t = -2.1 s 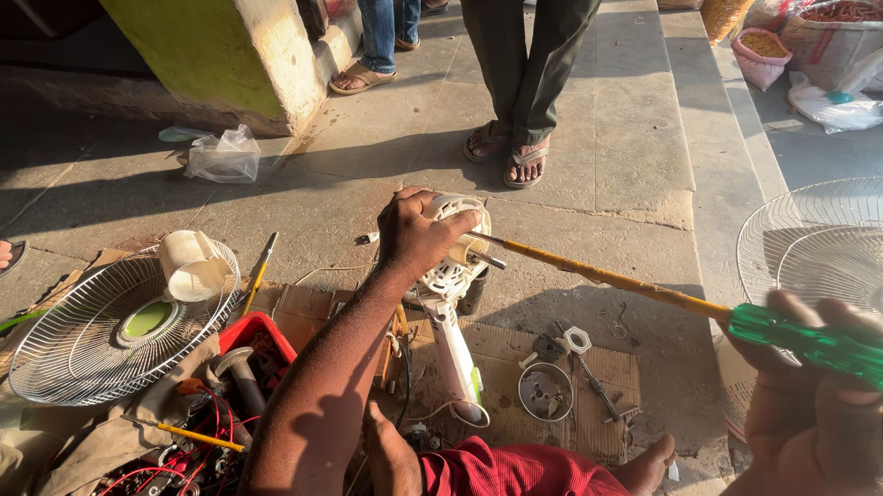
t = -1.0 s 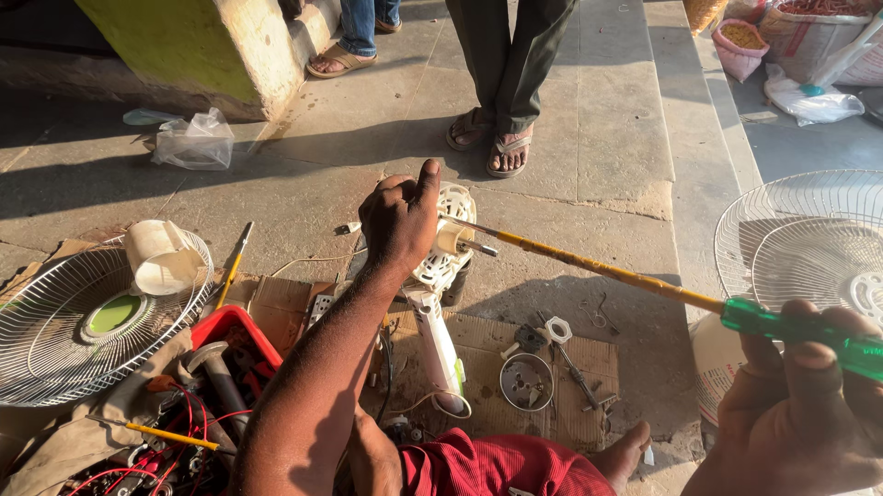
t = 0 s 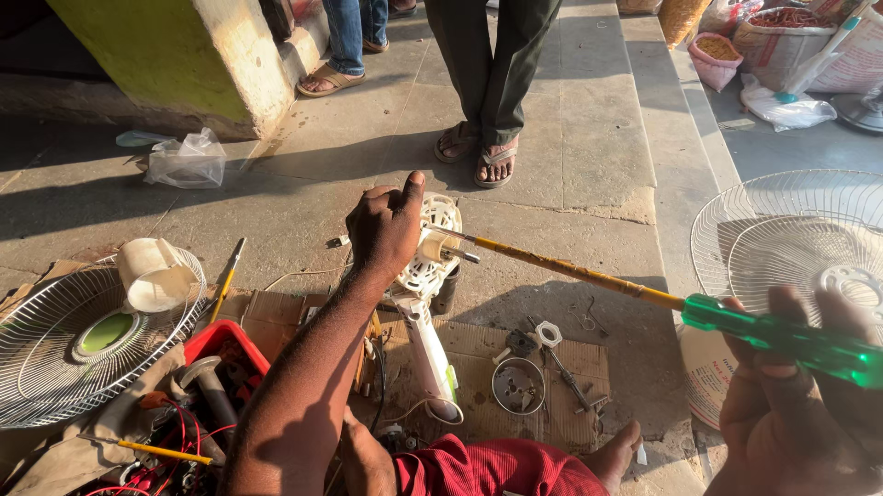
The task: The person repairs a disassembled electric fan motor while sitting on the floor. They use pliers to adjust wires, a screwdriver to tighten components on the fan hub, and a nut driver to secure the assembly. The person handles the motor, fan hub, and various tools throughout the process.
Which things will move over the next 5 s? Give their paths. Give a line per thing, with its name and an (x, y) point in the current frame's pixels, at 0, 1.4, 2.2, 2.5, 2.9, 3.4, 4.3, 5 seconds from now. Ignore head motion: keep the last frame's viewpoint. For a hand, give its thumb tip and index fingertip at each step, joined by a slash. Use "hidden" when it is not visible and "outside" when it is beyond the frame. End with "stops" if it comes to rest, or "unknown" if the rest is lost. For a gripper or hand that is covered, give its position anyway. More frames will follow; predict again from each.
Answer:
long screwdriver with green handle and yellow shaft: (655, 296) (636, 302) (683, 264) (665, 288) (654, 275) (639, 272) (646, 292) (733, 289)
white fan motor assembly with stand: (425, 254) (413, 262) (403, 244) (401, 248) (408, 252) (410, 252) (412, 250) (411, 260)
left hand: (420, 182)/(410, 219) (400, 189)/(399, 218) (426, 203)/(377, 196) (398, 179)/(377, 222) (414, 185)/(392, 215) (419, 188)/(392, 213) (421, 189)/(390, 213) (414, 198)/(390, 218)
right hand: (787, 351)/(828, 321) (752, 348)/(792, 342) (783, 279)/(783, 264) (765, 313)/(763, 305) (760, 311)/(761, 293) (743, 301)/(761, 277) (781, 364)/(761, 347) (751, 337)/(766, 300)

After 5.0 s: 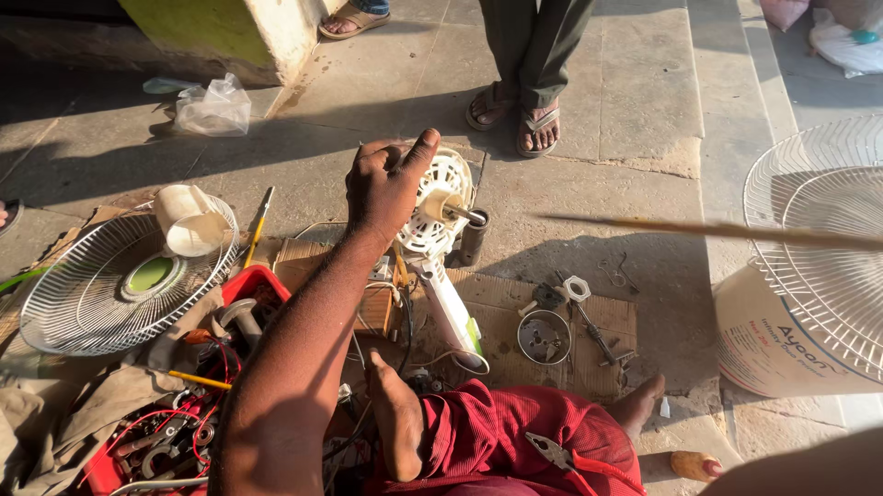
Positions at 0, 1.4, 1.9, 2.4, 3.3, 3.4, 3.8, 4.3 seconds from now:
long screwdriver with green handle and yellow shaft: (786, 236) hidden (466, 412) stops
white fan motor assembly with stand: (430, 209) (463, 219) (452, 214) (457, 214) (457, 224) (457, 225) (460, 218) (468, 212)
left hand: (433, 142)/(409, 166) (483, 166)/(453, 173) (475, 164)/(438, 174) (476, 164)/(439, 173) (477, 175)/(444, 188) (478, 175)/(444, 187) (486, 172)/(451, 187) (487, 163)/(455, 171)
right hand: (797, 292)/(820, 251) (522, 229)/(511, 264) (515, 245)/(528, 212) (511, 229)/(512, 236) (509, 244)/(514, 238) (512, 237)/(517, 244) (522, 219)/(523, 263) (520, 251)/(529, 212)

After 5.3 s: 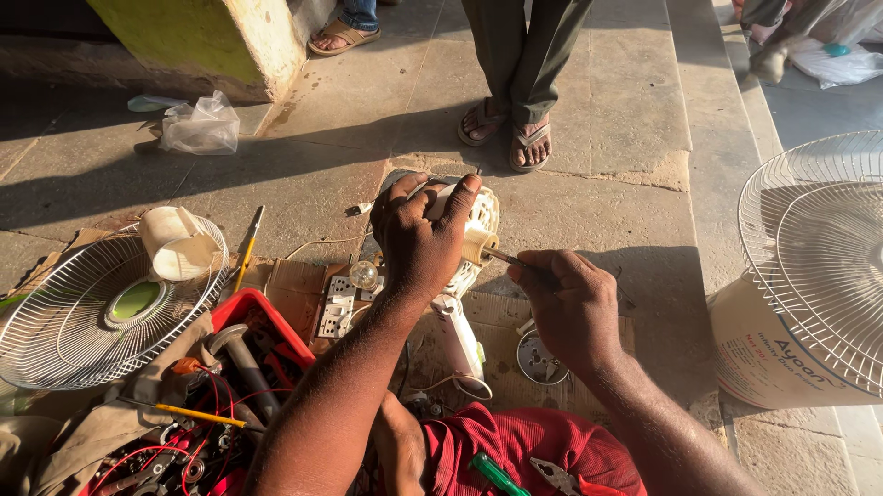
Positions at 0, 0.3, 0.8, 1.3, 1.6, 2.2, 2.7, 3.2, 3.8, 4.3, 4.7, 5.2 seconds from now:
white fan motor assembly with stand: (459, 237) (463, 236) (463, 239) (465, 241) (466, 241) (464, 242) (467, 243) (465, 242) (469, 235) (482, 244) (482, 261) (469, 304)
left hand: (478, 192)/(443, 197) (487, 193)/(452, 194) (489, 193)/(452, 197) (491, 194)/(453, 195) (493, 194)/(454, 196) (490, 193)/(452, 194) (494, 193)/(455, 194) (489, 193)/(448, 194) (496, 188)/(460, 195) (525, 207)/(482, 201) (523, 246)/(456, 173) (477, 383)/(476, 238)
right hand: (517, 273)/(524, 261) (533, 248)/(524, 286) (518, 267)/(523, 269) (516, 288)/(534, 252) (521, 281)/(535, 260) (522, 275)/(533, 270) (532, 257)/(530, 284) (530, 300)/(540, 276) (406, 434)/(364, 378) (411, 428)/(373, 373) (430, 417)/(438, 400) (552, 325)/(550, 313)

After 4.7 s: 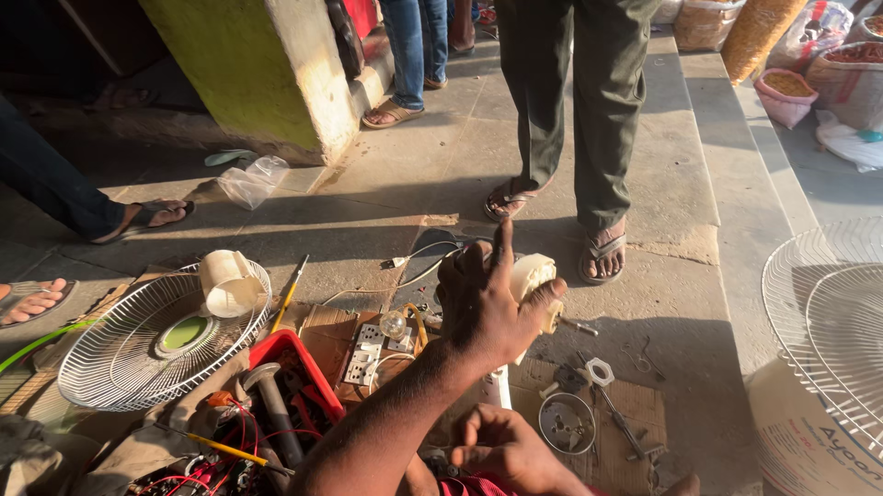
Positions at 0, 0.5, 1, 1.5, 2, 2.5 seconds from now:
white fan motor assembly with stand: (520, 306) (508, 344) (497, 349) (502, 352) (506, 337) (512, 315)
left hand: (560, 294)/(499, 224) (514, 422)/(516, 283) (485, 405)/(520, 294) (513, 388)/(539, 309) (542, 315)/(506, 276) (517, 256)/(498, 240)
right hand: (462, 460)/(470, 443) (586, 376)/(583, 364) (719, 346)/(717, 290) (556, 461)/(546, 433) (574, 409)/(561, 407) (579, 391)/(580, 374)

